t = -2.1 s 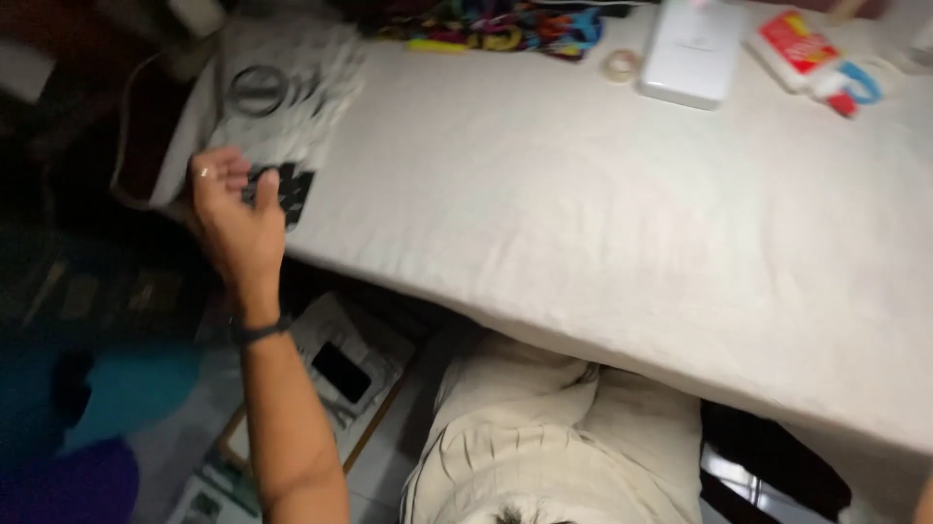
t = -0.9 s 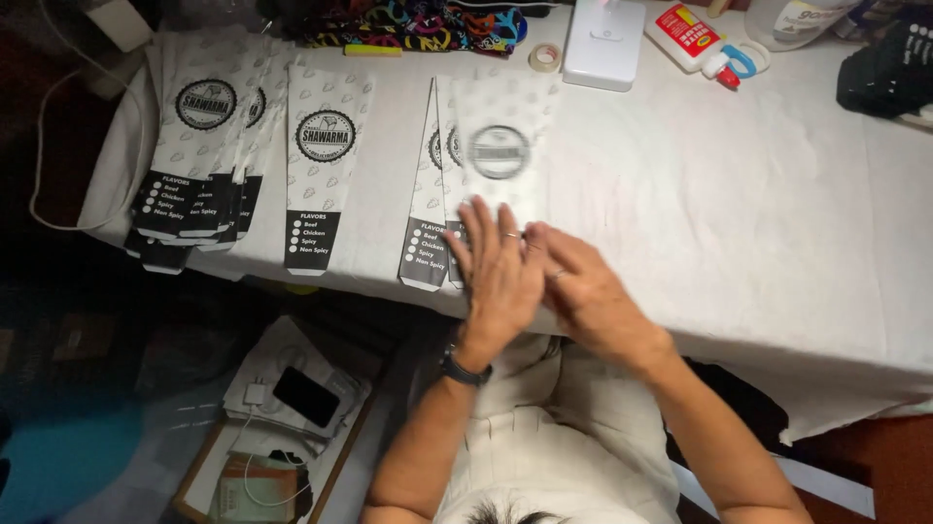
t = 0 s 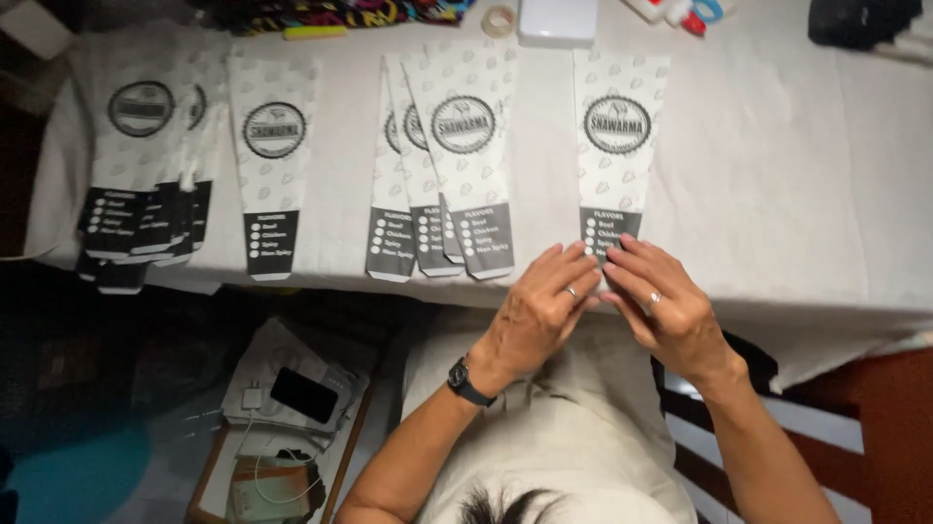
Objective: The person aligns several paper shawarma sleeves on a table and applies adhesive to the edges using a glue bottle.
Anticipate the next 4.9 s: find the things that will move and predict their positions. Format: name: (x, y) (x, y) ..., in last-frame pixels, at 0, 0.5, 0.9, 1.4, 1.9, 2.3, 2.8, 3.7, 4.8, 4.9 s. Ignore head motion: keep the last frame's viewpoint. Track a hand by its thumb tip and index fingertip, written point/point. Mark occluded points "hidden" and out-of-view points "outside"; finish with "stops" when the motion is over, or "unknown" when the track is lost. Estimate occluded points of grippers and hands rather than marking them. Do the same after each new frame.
shawarma paper sleeve: (615, 157) (640, 164) (635, 162) (638, 170) (822, 183) outside stops
shawarma paper sleeve: (469, 157) (469, 157) (469, 157) (469, 157) (553, 164) (661, 165) (667, 167) (659, 168) (878, 183) (876, 182)
left hand: (605, 300)/(605, 273) (616, 296)/(611, 279) (616, 281)/(610, 278) (594, 278)/(608, 273) (546, 274)/(585, 223) (682, 266)/(690, 234) (663, 297)/(659, 280) (639, 291)/(653, 253) (858, 280)/(872, 256) (823, 302)/(870, 251)
right hand: (602, 293)/(602, 267) (622, 291)/(628, 284) (628, 279)/(637, 284) (616, 277)/(614, 253) (814, 299)/(800, 267) outside (672, 297)/(680, 285) (684, 282)/(689, 279) outside outside

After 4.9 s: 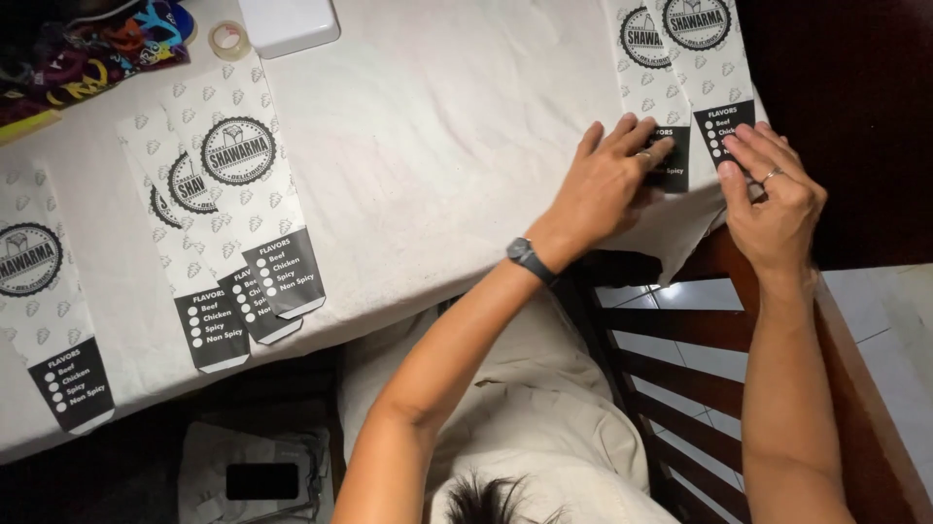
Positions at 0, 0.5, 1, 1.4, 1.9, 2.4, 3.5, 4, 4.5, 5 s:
shawarma paper sleeve: (252, 183) (252, 183) (252, 183) (252, 183) (252, 183) (368, 157) (380, 160) (435, 129) (581, 84) (591, 79)
left hand: (654, 198)/(669, 138) (683, 191)/(685, 157) (586, 205)/(589, 168) (426, 260)/(328, 219) (298, 290)/(250, 267) (374, 303)/(344, 276) (407, 281)/(407, 274) (468, 258)/(458, 224) (619, 200)/(610, 177) (623, 205)/(620, 176)
right hand: (727, 160)/(730, 138) (735, 158)/(736, 137) (730, 160)/(740, 131) (636, 178)/(636, 153) (340, 333)/(302, 289) (415, 303)/(383, 264) (429, 275)/(427, 273) (609, 212)/(605, 201) (684, 183)/(681, 162) (688, 175)/(679, 158)

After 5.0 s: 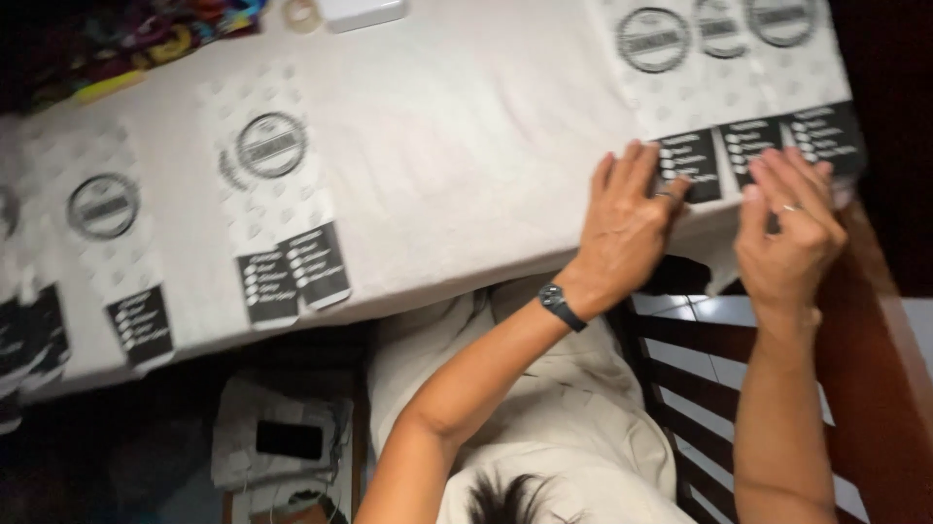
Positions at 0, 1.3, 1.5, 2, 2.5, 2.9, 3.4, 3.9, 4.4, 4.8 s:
shawarma paper sleeve: (286, 176) (357, 153) (356, 155) (382, 155) (385, 155) (381, 157) (435, 193) (560, 99) (563, 99) (579, 94)
shawarma paper sleeve: (242, 201) (242, 201) (242, 201) (242, 201) (242, 201) (332, 171) (369, 150) (313, 164) stops
left hand: (685, 207)/(685, 176) (420, 286)/(400, 269) (414, 287)/(399, 275) (412, 290)/(403, 281) (398, 275)/(399, 270) (374, 261)/(356, 229) (379, 266)/(346, 225) (399, 235)/(331, 216) (598, 218)/(586, 195) (603, 211)/(598, 180)
right hand: (762, 181)/(754, 162) (416, 284)/(408, 269) (402, 284)/(387, 254) (417, 284)/(417, 280) (428, 271)/(425, 269) (397, 292)/(380, 262) (518, 263)/(499, 251) (551, 234)/(577, 192) (605, 208)/(609, 193) (696, 187)/(695, 172)

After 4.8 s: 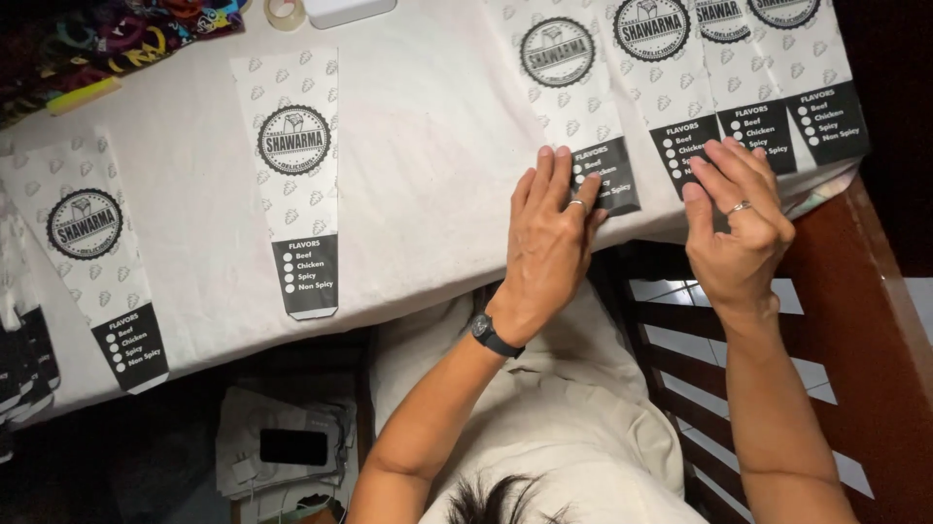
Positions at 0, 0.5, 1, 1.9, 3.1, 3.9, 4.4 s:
shawarma paper sleeve: (570, 86) (600, 82) stops
shawarma paper sleeve: (297, 173) (297, 173) (292, 178) (384, 157) (393, 155) (531, 100) (533, 99)
left hand: (600, 206)/(593, 174) (623, 202)/(618, 170) (286, 324)/(294, 264) (430, 296)/(420, 277) (417, 284)/(413, 256) (540, 231)/(559, 206) (396, 253)/(385, 224)
right hand: (694, 178)/(693, 163) (698, 184)/(692, 171) (714, 190)/(706, 181) (433, 285)/(427, 271) (458, 271)/(441, 264) (620, 205)/(618, 191) (591, 211)/(582, 203)

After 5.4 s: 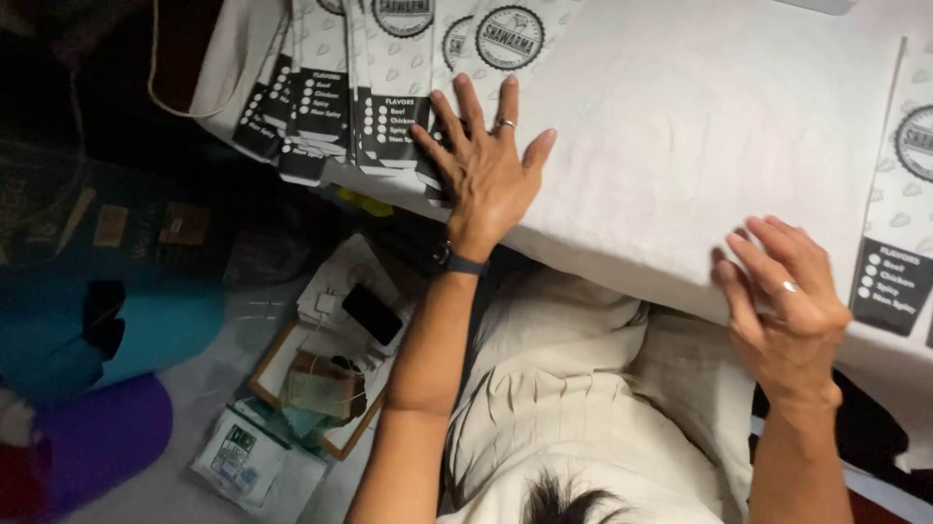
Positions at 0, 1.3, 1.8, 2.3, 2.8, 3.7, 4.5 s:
shawarma paper sleeve: (499, 70) (721, 118) (799, 150) (799, 146) (792, 148) (843, 170) (853, 171)
stack of shawarma paper sleeves: (343, 44) (363, 52) stops
left hand: (550, 133)/(509, 75) (692, 230)/(699, 196) (736, 291)/(746, 258) (754, 284)/(751, 271) (733, 272)/(737, 267) (792, 288)/(808, 256) (825, 291)/(826, 265)
right hand: (724, 259)/(733, 240) (756, 237)/(776, 195) (743, 292)/(771, 257) (771, 282)/(771, 282) (765, 273)/(778, 276) (888, 313)/(914, 288) (883, 312)/(910, 292)

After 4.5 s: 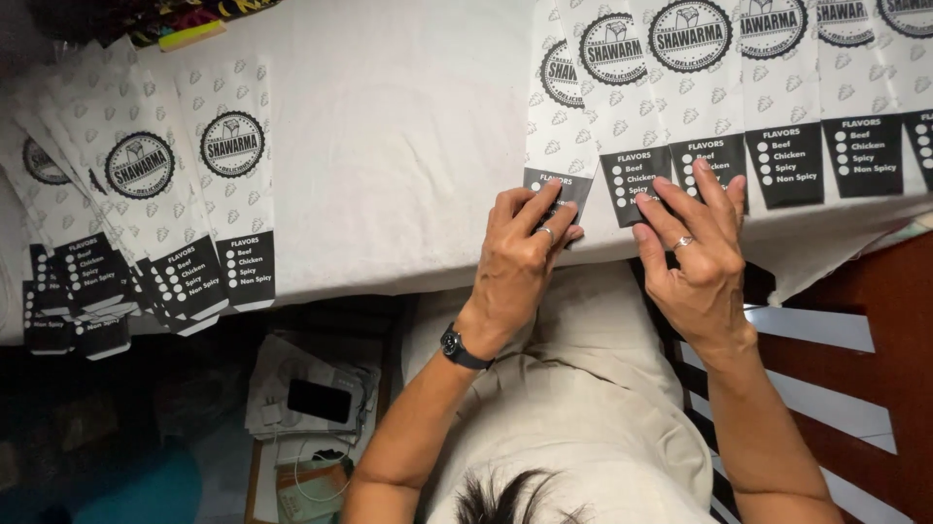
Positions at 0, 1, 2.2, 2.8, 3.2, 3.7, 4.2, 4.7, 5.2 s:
shawarma paper sleeve: (236, 178) (236, 178) (434, 134) (435, 130) (435, 129) (437, 129) (452, 124) (480, 115) (499, 113)
shawarma paper sleeve: (561, 111) (616, 87) stops
left hand: (581, 228)/(572, 204) (607, 230)/(585, 190) (506, 198)/(438, 158) (458, 270)/(450, 243) (465, 268)/(458, 249) (459, 250)/(456, 246) (458, 252)/(456, 218) (490, 247)/(495, 215) (500, 239)/(506, 209)
right hand: (634, 221)/(642, 195) (634, 223)/(641, 197) (524, 253)/(517, 234) (448, 275)/(441, 251) (472, 262)/(472, 254) (473, 249)/(485, 251) (573, 219)/(565, 201) (574, 234)/(579, 212) (574, 231)/(580, 211)

